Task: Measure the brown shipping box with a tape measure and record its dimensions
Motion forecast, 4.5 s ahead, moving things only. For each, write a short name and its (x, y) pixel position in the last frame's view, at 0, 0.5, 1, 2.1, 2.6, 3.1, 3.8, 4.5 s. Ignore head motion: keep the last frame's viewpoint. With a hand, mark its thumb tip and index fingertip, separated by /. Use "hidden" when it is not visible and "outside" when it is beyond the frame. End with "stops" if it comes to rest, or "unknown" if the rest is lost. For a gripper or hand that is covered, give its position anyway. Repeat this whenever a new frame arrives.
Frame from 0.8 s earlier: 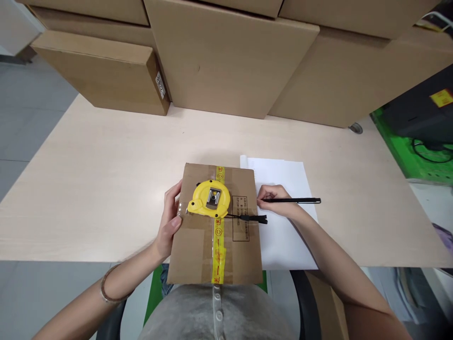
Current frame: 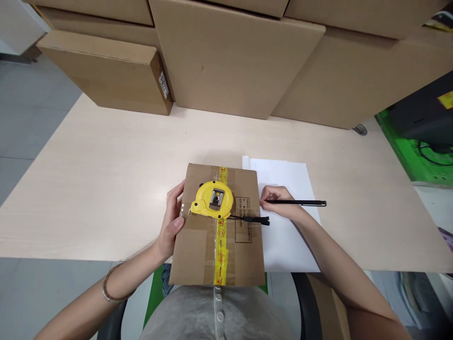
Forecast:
small brown shipping box with yellow tape: (218, 224) (218, 224) (218, 225) (219, 220) (219, 222) (218, 217) (223, 195) (225, 199)
yellow tape measure: (214, 200) (214, 200) (214, 200) (214, 200) (214, 203) (248, 153) (316, 218) (277, 182)
black pen: (294, 202) (295, 203) (296, 203) (270, 178) stops
left hand: (181, 217)/(186, 183) (182, 216)/(185, 183) (182, 217)/(186, 183) (183, 210)/(185, 182) (190, 284)/(177, 226) (186, 268)/(173, 225) (171, 178)/(191, 154) (186, 188)/(186, 152)
right hand: (259, 203)/(267, 205) (259, 203)/(267, 205) (259, 203)/(268, 205) (253, 176)/(258, 174) (208, 216)/(212, 185) (239, 151)/(247, 145) (299, 213)/(303, 206) (260, 186)/(271, 160)

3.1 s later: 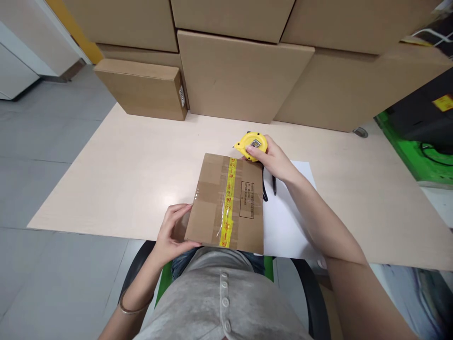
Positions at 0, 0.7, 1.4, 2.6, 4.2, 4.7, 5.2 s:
small brown shipping box with yellow tape: (227, 202) (232, 182) (233, 188) (232, 188) (232, 190) (233, 188) (230, 186)
yellow tape measure: (253, 145) (307, 192) (275, 161) (295, 165) (220, 150) (296, 166) (305, 169)
left hand: (199, 244)/(189, 207) (191, 164)/(205, 149) (200, 177)/(200, 148) (199, 177)/(205, 156) (197, 176)/(201, 153) (198, 164)/(210, 160) (187, 164)/(202, 151)
right hand: (246, 144)/(252, 142) (295, 191)/(301, 189) (262, 168)/(271, 148) (283, 175)/(281, 160) (210, 167)/(215, 148) (289, 153)/(283, 164) (305, 154)/(292, 162)

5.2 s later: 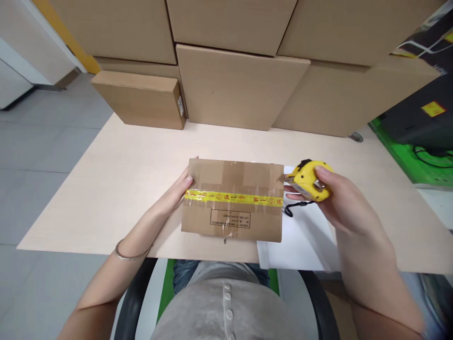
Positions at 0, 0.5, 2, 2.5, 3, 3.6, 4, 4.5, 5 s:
small brown shipping box with yellow tape: (234, 198) (237, 181) (238, 184) (237, 183) (238, 184) (237, 187) (228, 187) (232, 210) (231, 213)
yellow tape measure: (311, 180) (317, 192) (309, 164) (313, 167) (286, 162) (218, 161) (239, 155) (262, 148) (219, 154)
left hand: (189, 177)/(203, 161) (198, 214)/(191, 168) (199, 217)/(198, 175) (200, 216)/(198, 178) (200, 218)/(191, 169) (201, 219)/(187, 158) (182, 215)/(184, 170) (187, 220)/(203, 175) (211, 190)/(199, 148)
right hand: (309, 165)/(295, 172) (313, 180)/(304, 182) (290, 177)/(299, 161) (297, 180)/(308, 163) (270, 176)/(277, 160) (207, 181)/(213, 156) unknown

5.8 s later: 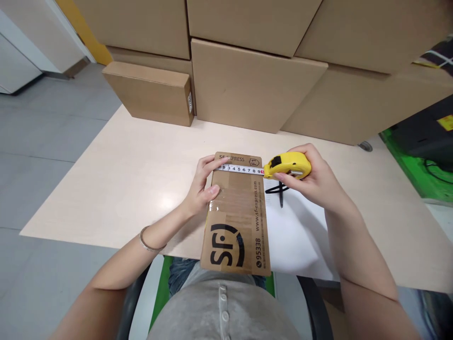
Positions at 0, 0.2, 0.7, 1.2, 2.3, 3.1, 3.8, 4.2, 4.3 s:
small brown shipping box with yellow tape: (236, 212) (233, 212) (215, 200) (223, 204) (230, 203) stops
yellow tape measure: (289, 166) (289, 167) (251, 166) (229, 187) (236, 187) stops
black pen: (281, 192) (281, 192) (281, 192) (281, 192) (304, 210) (303, 209) (307, 209) (302, 199) (303, 199)
left hand: (217, 190)/(226, 161) (215, 189)/(216, 151) (189, 174)/(185, 144) (199, 168)/(195, 150) (206, 175)/(206, 156) (207, 174)/(207, 159) stops
right hand: (271, 177)/(283, 162) (270, 175)/(282, 160) (241, 168)/(249, 154) (220, 179)/(225, 171) (267, 210)/(276, 211) (268, 211)/(276, 211) (266, 207)/(279, 209) (267, 199)/(282, 206) (266, 200)/(282, 207)

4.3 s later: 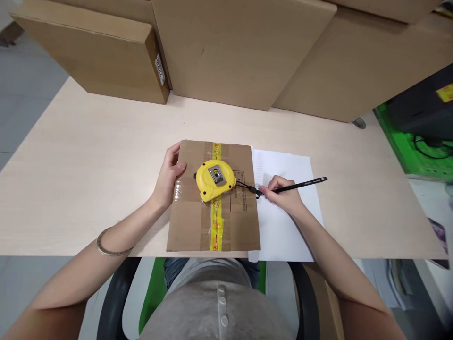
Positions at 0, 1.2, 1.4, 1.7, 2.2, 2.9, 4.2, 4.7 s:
small brown shipping box with yellow tape: (214, 195) (218, 198) (218, 198) (219, 199) (219, 199) (219, 197) (215, 201) (212, 174)
yellow tape measure: (215, 179) (215, 179) (215, 179) (215, 179) (215, 179) (215, 179) (266, 142) (310, 152)
black pen: (294, 186) (295, 186) (295, 185) (296, 184) (296, 182) (280, 175) (285, 182) (285, 182)
left hand: (185, 164)/(185, 145) (186, 167)/(187, 146) (187, 167)/(188, 146) (187, 168)/(188, 146) (187, 168)/(188, 146) (188, 167)/(188, 146) (171, 224)/(166, 169) (157, 187)/(147, 161)
right hand: (255, 188)/(272, 194) (257, 187)/(274, 193) (257, 187)/(274, 193) (260, 188)/(274, 193) (260, 188)/(275, 192) (278, 175)/(286, 187) (252, 160)/(243, 144) (292, 167)/(272, 144)

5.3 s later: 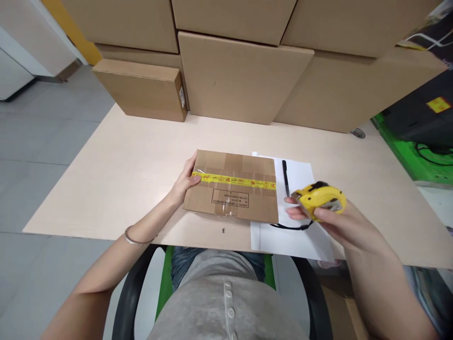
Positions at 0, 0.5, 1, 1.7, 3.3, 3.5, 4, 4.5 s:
small brown shipping box with yellow tape: (233, 186) (234, 190) (234, 188) (234, 184) (234, 183) (236, 171) (235, 179) (235, 179)
yellow tape measure: (320, 201) (212, 154) (233, 160) (297, 169) (322, 178) (326, 197) (244, 151) (242, 154)
left hand: (200, 177)/(204, 154) (202, 178)/(202, 156) (202, 180)/(200, 151) (201, 180)/(203, 155) (175, 175)/(196, 148) (191, 195)/(187, 150) (199, 204)/(192, 146) (199, 207)/(194, 157)
right hand: (310, 209)/(297, 197) (200, 169)/(213, 153) (223, 170)/(230, 160) (283, 178)/(291, 168) (305, 175)/(309, 178) (306, 199)/(321, 194) (228, 168)/(234, 145) (231, 167)/(232, 153)

